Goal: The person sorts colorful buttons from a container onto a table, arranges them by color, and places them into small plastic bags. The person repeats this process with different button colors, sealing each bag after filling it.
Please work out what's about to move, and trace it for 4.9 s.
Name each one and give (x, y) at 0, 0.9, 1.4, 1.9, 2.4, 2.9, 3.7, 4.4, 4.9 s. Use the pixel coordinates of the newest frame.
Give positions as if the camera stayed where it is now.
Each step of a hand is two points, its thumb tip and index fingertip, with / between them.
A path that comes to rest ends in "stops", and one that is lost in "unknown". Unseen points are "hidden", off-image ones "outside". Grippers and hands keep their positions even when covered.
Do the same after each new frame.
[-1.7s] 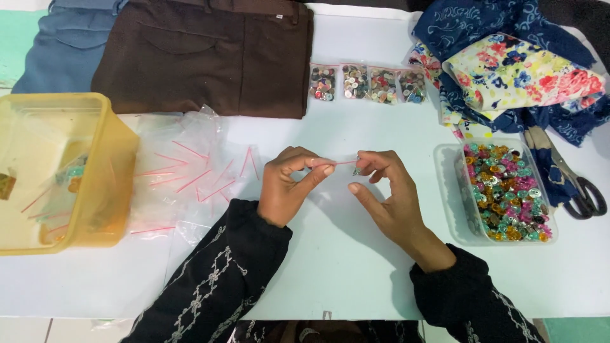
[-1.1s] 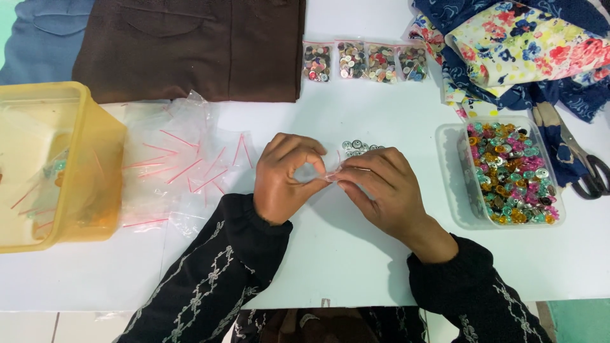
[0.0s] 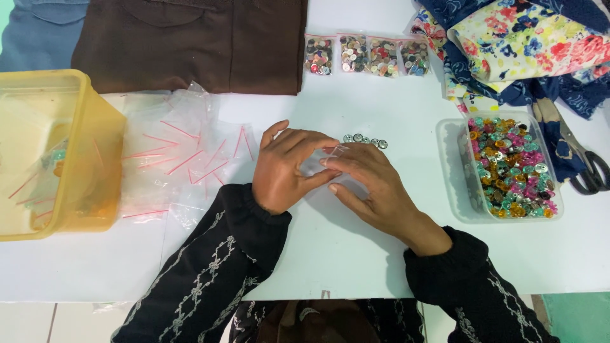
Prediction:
small clear zip bag with red seal: (326, 164) (304, 133) (325, 134) (339, 130) (328, 124) (327, 127) (339, 138) (325, 124) (334, 131)
left hand: (338, 167)/(337, 142) (320, 141)/(310, 116) (339, 145)/(329, 114) (351, 142)/(342, 110) (342, 135)/(329, 105) (341, 138)/(329, 107) (352, 148)/(344, 119) (337, 136)/(325, 106) (348, 144)/(338, 113)
right hand: (331, 183)/(324, 160) (355, 162)/(341, 139) (361, 149)/(352, 145) (368, 121)/(359, 117) (346, 161)/(339, 140) (346, 147)/(340, 150) (349, 132)/(343, 121) (340, 149)/(331, 151) (367, 124)/(359, 120)

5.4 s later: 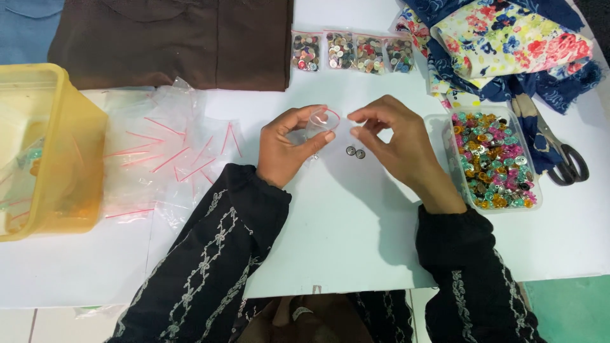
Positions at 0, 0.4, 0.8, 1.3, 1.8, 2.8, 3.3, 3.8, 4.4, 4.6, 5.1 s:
small clear zip bag with red seal: (321, 127) (318, 126) (318, 126) (332, 134) (327, 136) (339, 129) (333, 137) (333, 136) (321, 128) (328, 128) (336, 128)
round silver button: (351, 151) (348, 149) (347, 147) (357, 124) hidden hidden hidden hidden hidden hidden hidden
left hand: (334, 138)/(324, 109) (333, 135)/(321, 107) (332, 136)/(321, 107) (342, 147)/(335, 116) (342, 148)/(330, 114) (341, 151)/(336, 121) (332, 133)/(330, 126) (332, 133)/(325, 118) (328, 141)/(315, 94) (330, 144)/(318, 94) (321, 126)/(321, 112)
right hand: (356, 135)/(352, 122) (352, 147)/(346, 147) (350, 141)/(345, 145) (360, 121)/(357, 115) (343, 134)/(343, 127) (359, 118)/(354, 116) (340, 132)/(338, 132) (346, 127)/(345, 131) (350, 123)/(343, 114) (342, 133)/(344, 117) (355, 124)/(356, 113)

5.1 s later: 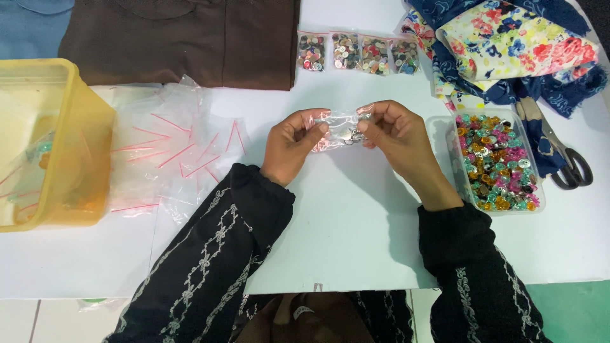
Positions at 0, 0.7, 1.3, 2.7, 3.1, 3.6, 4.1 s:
small clear zip bag with red seal: (340, 130) (337, 128) (346, 128) (344, 147) (344, 148) (369, 107) (336, 131)
left hand: (326, 127)/(326, 113) (338, 149)/(328, 105) (339, 143)/(331, 103) (338, 133)/(335, 128) (336, 133)/(333, 132) (322, 123)/(338, 136) (325, 127)/(332, 115)
right hand: (360, 126)/(361, 115) (349, 137)/(350, 117) (350, 137)/(353, 117) (349, 131)/(347, 130) (346, 132)/(345, 133) (378, 106)/(376, 104) (359, 121)/(355, 108)

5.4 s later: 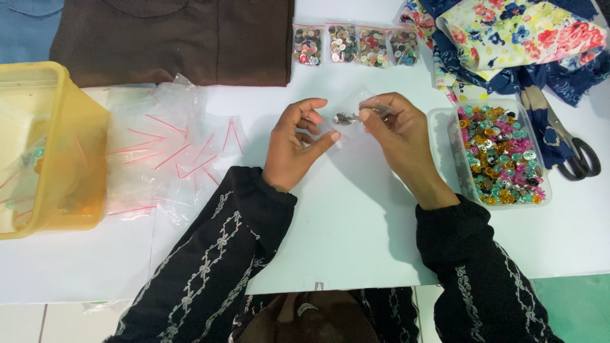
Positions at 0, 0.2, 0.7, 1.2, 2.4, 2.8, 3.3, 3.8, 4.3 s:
small clear zip bag with red seal: (349, 119) (343, 120) (336, 135) (336, 138) (336, 134) (347, 125) (329, 138) (333, 141) (323, 135)
left hand: (334, 133)/(323, 108) (313, 110)/(333, 127) (336, 137)/(337, 118) (331, 124)/(333, 117) (325, 122)/(326, 118) (341, 147)/(336, 124) (316, 124)/(319, 132) (314, 120)/(321, 100) (319, 119)/(322, 105)
right hand: (359, 113)/(359, 107) (352, 123)/(355, 113) (353, 121)/(355, 110) (348, 125)/(347, 125) (350, 123)/(350, 122) (364, 110)/(364, 110) (359, 116)/(348, 111) (340, 132)/(341, 131) (331, 154)/(334, 148)

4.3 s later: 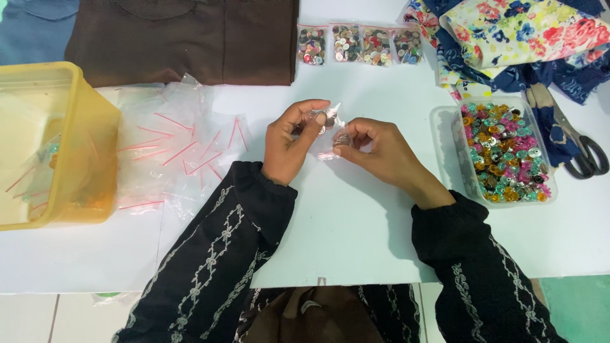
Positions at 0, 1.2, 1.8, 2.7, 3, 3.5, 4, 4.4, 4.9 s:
small clear zip bag with red seal: (328, 133) (334, 134) (234, 144) (39, 163) (77, 145) hidden hidden hidden hidden
left hand: (324, 118)/(327, 103) (323, 134)/(319, 91) (314, 150)/(328, 141) (35, 172)/outside (67, 160)/(74, 142) (247, 121)/(259, 79) (465, 173)/(467, 169) (468, 168)/(472, 166) (479, 145)/(475, 134)
right hand: (336, 151)/(339, 146) (358, 122)/(346, 117) (329, 144)/(328, 132) (55, 196)/(2, 170) (136, 214)/(78, 178) (410, 195)/(401, 169) (490, 185)/(487, 172) (505, 177)/(507, 165) (511, 207)/(501, 192)

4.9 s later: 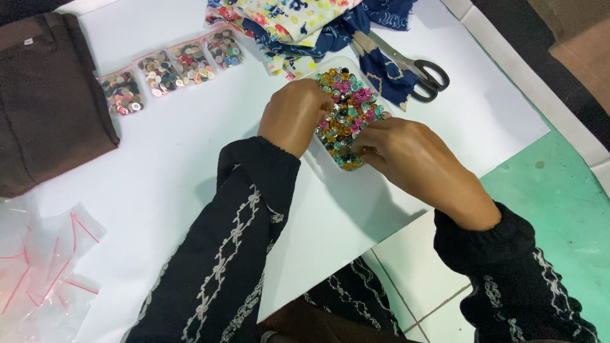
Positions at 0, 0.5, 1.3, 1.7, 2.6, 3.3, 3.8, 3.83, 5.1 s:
amber button: hidden hidden hidden (325, 84) (282, 112) (217, 186) stops
left hand: (330, 106)/(324, 97) (333, 102)/(337, 95) (303, 96)/(314, 90) (311, 87)/(316, 71) (249, 132)/(250, 114) (214, 144)/(216, 127) (310, 93)/(314, 86) (311, 95)/(315, 88) (246, 120)/(253, 108)
right hand: (368, 158)/(356, 148) (363, 143)/(357, 130) (327, 97)/(321, 96) (327, 88)/(322, 82) (293, 118)/(276, 112) (293, 118)/(280, 112) (340, 104)/(329, 99) (340, 104)/(329, 99) (312, 122)/(303, 111)

